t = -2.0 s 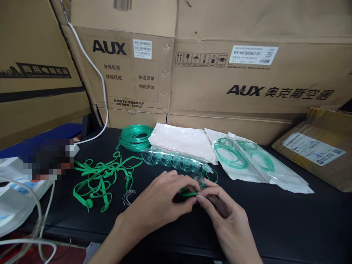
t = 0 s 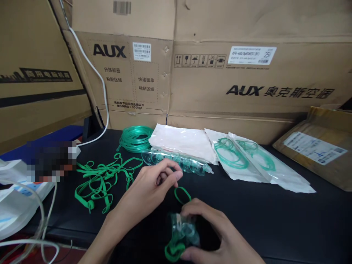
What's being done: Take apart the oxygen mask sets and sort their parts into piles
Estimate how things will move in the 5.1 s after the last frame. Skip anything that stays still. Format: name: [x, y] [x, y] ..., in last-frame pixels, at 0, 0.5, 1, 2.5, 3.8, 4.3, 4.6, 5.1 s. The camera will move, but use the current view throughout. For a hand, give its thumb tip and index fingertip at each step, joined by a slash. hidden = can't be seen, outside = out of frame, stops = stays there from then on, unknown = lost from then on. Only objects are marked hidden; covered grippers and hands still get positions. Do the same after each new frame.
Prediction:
clear green oxygen mask: [184, 230] [181, 239] [202, 236] [208, 205] [210, 212] [199, 205] [198, 206] [202, 196]
green elastic strap: [177, 224] [202, 216] [182, 241] [196, 214] [199, 204] [202, 207] [202, 217] [201, 229]
left hand: [182, 175]/[184, 178] [192, 211]/[195, 211] [176, 204]/[188, 194] [194, 193]/[201, 193] [202, 208]/[205, 202] [191, 204]/[195, 198] [192, 207]/[195, 200] [196, 188]/[195, 190]
right hand: [181, 251]/[182, 222] outside/[170, 253] [201, 257]/[197, 224] [204, 206]/[209, 200] [213, 200]/[210, 207] [236, 195]/[236, 201] [241, 196]/[241, 201] [209, 192]/[206, 180]

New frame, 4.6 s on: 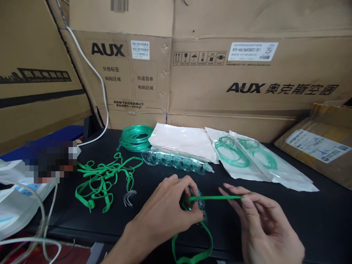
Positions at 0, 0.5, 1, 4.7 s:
clear green oxygen mask: [198, 205] [201, 195] [208, 189] hidden
green elastic strap: [202, 216] [201, 228] [195, 217] hidden
left hand: [192, 206]/[195, 199] [196, 187]/[195, 189] [195, 185]/[198, 181] outside/[153, 33]
right hand: [242, 195]/[241, 199] [208, 191]/[206, 178] [210, 190]/[211, 178] unknown

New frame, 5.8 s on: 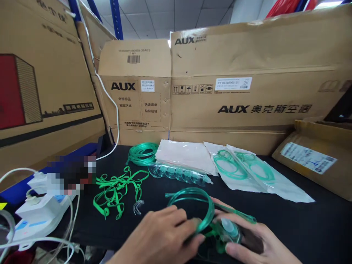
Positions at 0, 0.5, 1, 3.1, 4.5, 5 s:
clear green oxygen mask: [230, 232] hidden hidden [229, 203] [208, 203] [207, 202]
green elastic strap: [216, 238] hidden hidden [237, 229] [219, 229] [215, 222]
left hand: [196, 231]/[199, 223] [206, 240]/[201, 233] [169, 194]/[169, 186] [194, 213]/[195, 210] [189, 195]/[191, 197] [184, 193]/[190, 203]

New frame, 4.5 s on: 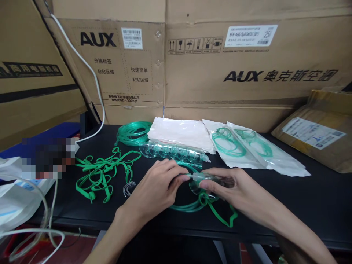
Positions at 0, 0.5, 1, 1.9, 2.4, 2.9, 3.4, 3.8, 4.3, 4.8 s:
clear green oxygen mask: [208, 183] [205, 181] [208, 178] [204, 184] [203, 180] [203, 178] [207, 178] [206, 180] [200, 181] [197, 177]
green elastic strap: [219, 210] [214, 202] [213, 199] [217, 216] [213, 203] [217, 185] [214, 193] [213, 205] [210, 208] [212, 190]
left hand: [186, 176]/[189, 177] [181, 174]/[187, 183] [185, 174]/[191, 170] [182, 173]/[190, 177] [180, 173]/[188, 177] [182, 173]/[188, 178] [185, 173]/[190, 170] [184, 169]/[190, 171] [179, 169]/[187, 173] [177, 169]/[184, 176]
right hand: [198, 183]/[197, 187] [197, 180]/[193, 183] [196, 179]/[194, 173] [195, 178]/[206, 194] [200, 179]/[194, 183] [196, 179]/[191, 169] [194, 179]/[198, 175] [198, 174]/[206, 188] [195, 175]/[199, 188] [196, 175]/[190, 172]

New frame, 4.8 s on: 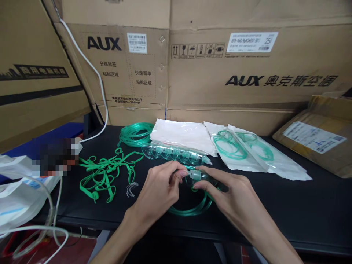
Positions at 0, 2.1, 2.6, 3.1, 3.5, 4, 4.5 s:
clear green oxygen mask: [199, 179] [210, 205] [227, 194] [252, 179] [226, 166] [243, 171] [254, 182]
green elastic strap: [213, 192] [216, 219] [237, 208] [269, 190] [237, 166] [253, 170] [270, 181]
coiled green oxygen tube: [189, 192] [185, 191] [209, 221] [209, 196] [205, 187] [229, 190] [241, 184]
left hand: [180, 171]/[187, 178] [170, 173]/[173, 165] [185, 196]/[193, 192] [183, 179]/[188, 170] [190, 174]/[200, 169] [211, 183]/[220, 182] [218, 140]/[213, 134]

